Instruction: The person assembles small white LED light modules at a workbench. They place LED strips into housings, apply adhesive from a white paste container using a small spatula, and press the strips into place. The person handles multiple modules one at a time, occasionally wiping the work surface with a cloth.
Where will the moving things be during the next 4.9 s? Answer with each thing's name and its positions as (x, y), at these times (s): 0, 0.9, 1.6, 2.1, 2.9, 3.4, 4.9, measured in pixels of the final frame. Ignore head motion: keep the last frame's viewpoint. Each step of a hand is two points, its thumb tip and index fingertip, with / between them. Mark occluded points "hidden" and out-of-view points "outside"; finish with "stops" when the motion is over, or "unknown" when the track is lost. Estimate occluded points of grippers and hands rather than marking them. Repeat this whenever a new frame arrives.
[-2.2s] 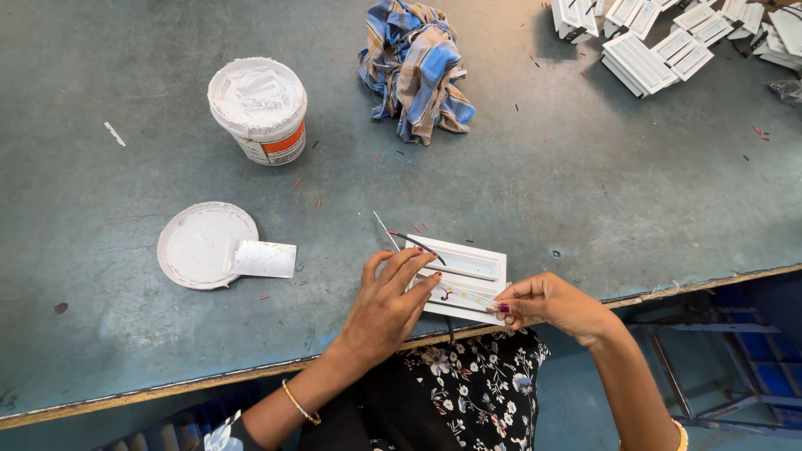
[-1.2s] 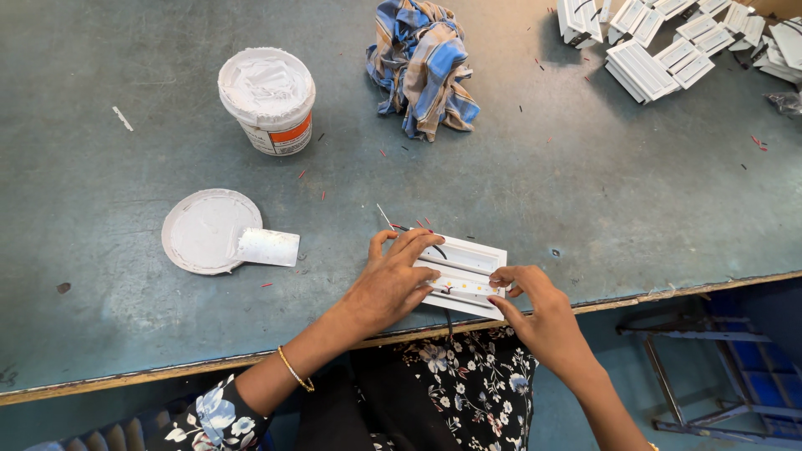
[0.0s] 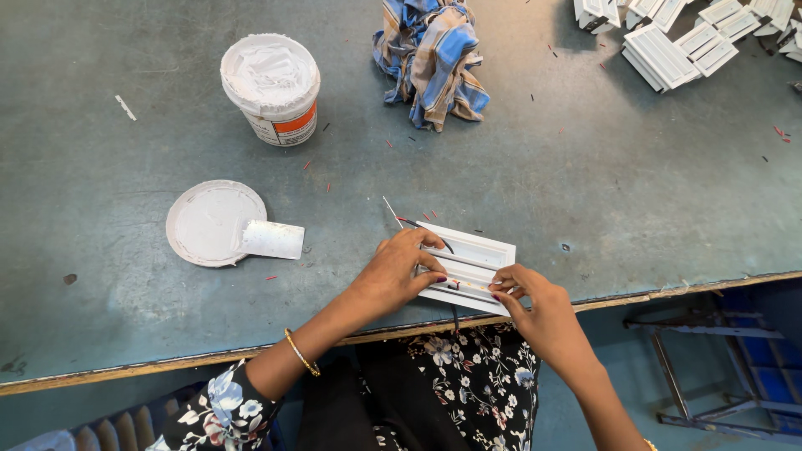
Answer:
white LED module housing: (464, 269) (463, 267) (457, 275) (456, 277) (465, 311) stops
white LED strip with wire: (464, 283) (466, 281) (460, 289) (460, 290) (474, 324) stops
white LED strip with wire: (396, 217) (396, 217) (387, 230) (388, 231) (403, 259) (408, 251) (410, 260)
left hand: (443, 281)/(441, 276) (448, 280)/(443, 275) (444, 295)/(439, 286) (441, 298)/(437, 290) (456, 337)/(449, 329) (452, 337)/(453, 331) (446, 362)/(453, 335)
right hand: (494, 295)/(500, 279) (502, 293)/(522, 271) (459, 334)/(490, 328) (450, 340)/(482, 330) (461, 364)/(483, 330) (456, 353)/(462, 330) (476, 363)/(476, 331)

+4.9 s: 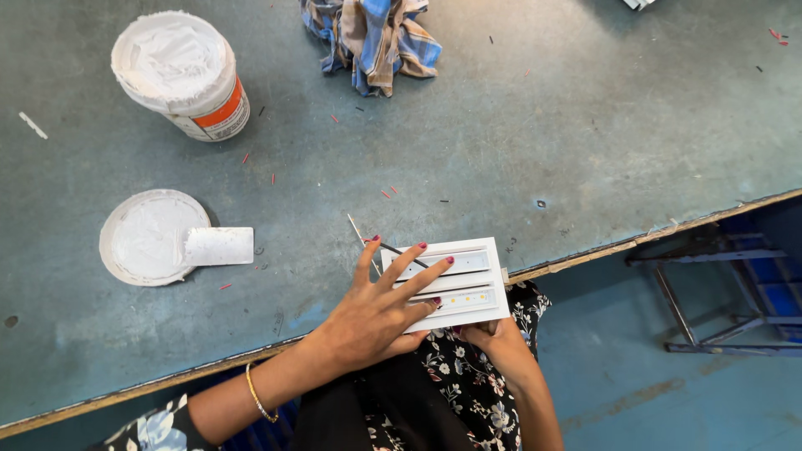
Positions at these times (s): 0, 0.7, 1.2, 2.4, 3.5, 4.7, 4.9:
white LED module housing: (445, 286) (444, 284) (442, 284) (451, 276) (439, 218) (429, 222) (429, 222)
white LED strip with wire: (449, 302) (449, 301) (445, 303) (443, 285) (434, 198) stops
white LED strip with wire: (365, 244) (363, 243) (364, 241) (413, 200) (512, 219) (507, 242) (507, 242)
blue and tan plaid cloth: (370, 38) (370, 38) (370, 38) (370, 38) (370, 38) (355, 24) (373, 42)
left hand: (425, 339)/(430, 311) (426, 342)/(418, 307) (418, 341)/(413, 308) (403, 278)/(367, 234) (459, 213)/(468, 139) (460, 244)/(472, 160) (391, 89)/(419, 101)
right hand: (464, 331)/(462, 299) (522, 318)/(536, 307) (443, 337)/(455, 303) (543, 262)/(527, 247) (566, 282)/(517, 269) (377, 49)/(364, 49) (381, 76)/(403, 68)

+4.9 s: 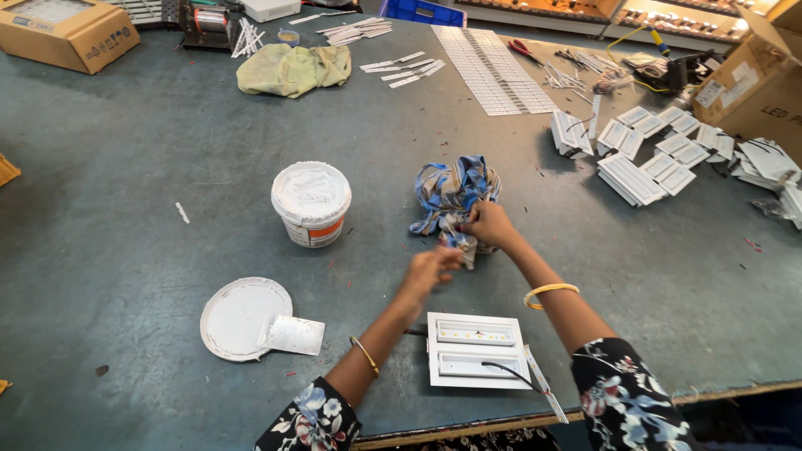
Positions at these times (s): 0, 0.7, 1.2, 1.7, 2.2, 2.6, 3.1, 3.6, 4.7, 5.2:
white LED module housing: (479, 351) (479, 351) (479, 351) (479, 351) (479, 351) (476, 353) (498, 418) (500, 423) (491, 380) (490, 387)
white LED strip with wire: (476, 335) (476, 335) (476, 335) (476, 335) (476, 335) (478, 337) (498, 394) (502, 402) (481, 363) (481, 369)
white LED strip with wire: (545, 385) (545, 385) (545, 385) (545, 385) (538, 377) (553, 379) (568, 442) (573, 439) (545, 395) (549, 403)
blue and tan plaid cloth: (456, 207) (442, 213) (446, 217) (448, 222) stops
left hand: (458, 237)/(473, 248) (446, 249)/(446, 247) (447, 248)/(445, 243) (446, 248)/(434, 254) (495, 320)/(478, 252) (461, 391)/(496, 312) outside/(512, 365) outside/(516, 372) (504, 429)/(494, 341) (503, 401)/(480, 332)
right hand: (446, 225)/(464, 222) (444, 244)/(435, 235) (441, 244)/(436, 244) (450, 227)/(460, 221) (544, 399)/(532, 378) (537, 394)/(538, 382) outside/(551, 439) outside/(570, 450) (556, 399)/(535, 390) (567, 408)/(542, 389)

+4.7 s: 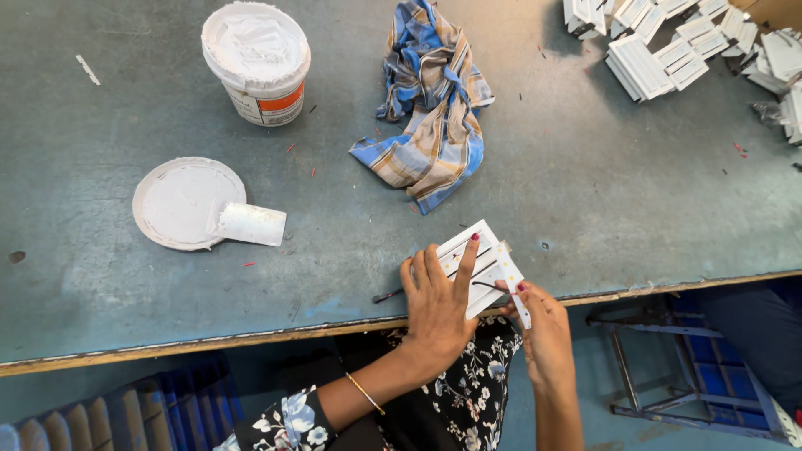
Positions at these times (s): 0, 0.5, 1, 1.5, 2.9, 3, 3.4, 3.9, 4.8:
white LED module housing: (464, 272) (461, 279) (462, 278) (461, 279) (454, 265) (455, 265) (455, 267) (458, 274) (479, 289)
white LED strip with wire: (454, 257) (453, 262) (454, 262) (453, 261) (455, 247) (455, 246) (455, 247) (459, 254) (479, 266)
white LED strip with wire: (515, 287) (517, 295) (511, 272) (518, 289) (488, 264) (493, 266) (509, 290) (496, 300) (488, 315)
left hand: (471, 316)/(470, 235) (472, 292)/(456, 226) (476, 271)/(476, 251) (449, 266)/(444, 242) (484, 277)/(483, 225) (474, 293)/(475, 216) (435, 302)/(468, 221) (461, 315)/(473, 229) (455, 331)/(488, 240)
right hand: (523, 290)/(504, 282) (532, 298)/(511, 282) (508, 291)/(512, 275) (522, 290)/(516, 278) (497, 264)/(484, 255) (497, 269)/(484, 252) (493, 279)/(491, 265) (511, 300)/(497, 282) (503, 316)/(504, 308)

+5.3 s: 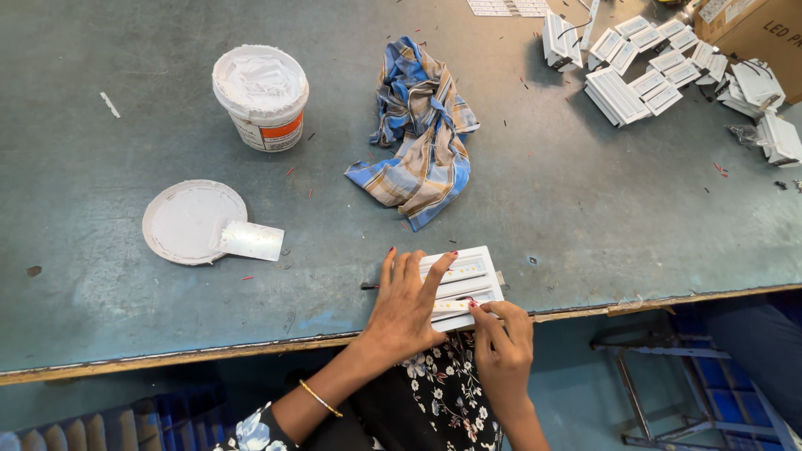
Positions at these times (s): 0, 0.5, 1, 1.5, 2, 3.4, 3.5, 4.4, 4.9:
white LED module housing: (454, 291) (452, 294) (443, 297) (437, 291) (447, 301) hidden hidden (451, 268) (444, 295)
white LED strip with wire: (451, 273) (442, 277) (430, 310) (431, 305) (442, 307) hidden hidden hidden (437, 308)
white LED strip with wire: (457, 307) (463, 312) (446, 269) (438, 268) hidden hidden hidden hidden (448, 284)
flat paste-coated spatula: (253, 241) (253, 241) (253, 241) (253, 241) (253, 241) (263, 70) (265, 62) (341, 100) (491, 230)
left hand: (446, 331)/(451, 252) (441, 313)/(420, 255) (446, 354)/(444, 312) (423, 268)/(415, 247) (428, 274)/(432, 243) (433, 266)/(445, 264) (434, 266)/(445, 262) (425, 273)/(429, 274) (414, 266)/(426, 279)
right hand: (476, 318)/(475, 308) (467, 313)/(479, 299) (448, 276)/(448, 254) (450, 280)/(450, 269) (387, 241)/(388, 229) (261, 68)/(257, 52) (264, 58)/(263, 45) (363, 98)/(366, 79) (513, 255)/(509, 231)

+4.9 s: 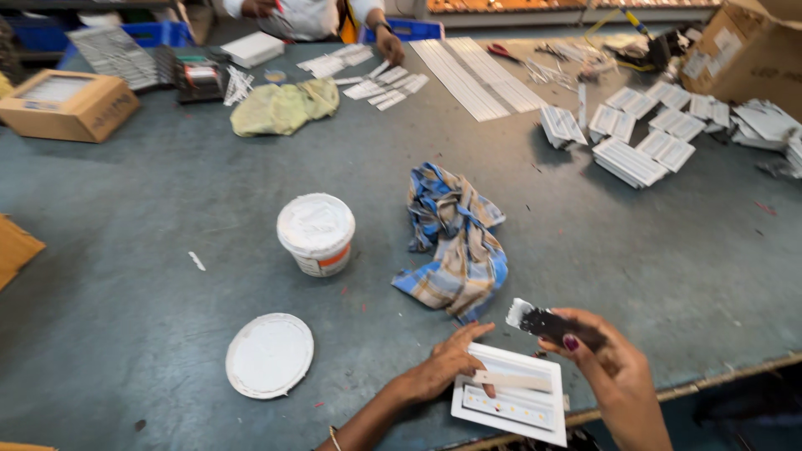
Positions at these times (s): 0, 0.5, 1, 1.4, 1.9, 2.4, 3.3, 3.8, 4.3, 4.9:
flat paste-coated spatula: (546, 326) (539, 393) (518, 386) (520, 387) (529, 390) (525, 390) (535, 394) (539, 372) (538, 380) (536, 373)
left hand: (473, 366)/(488, 376) (474, 387)/(500, 401) (475, 388)/(494, 398) (473, 391)/(496, 399) (474, 395)/(498, 403) stops
right hand: (574, 344)/(563, 318) (558, 442)/(550, 408) (546, 431)/(529, 401) (548, 432)/(531, 401) (559, 434)/(544, 401) (558, 441)/(537, 404) (573, 449)/(544, 410) (576, 407)/(548, 374) (574, 416)/(546, 383) (567, 415)/(543, 382)

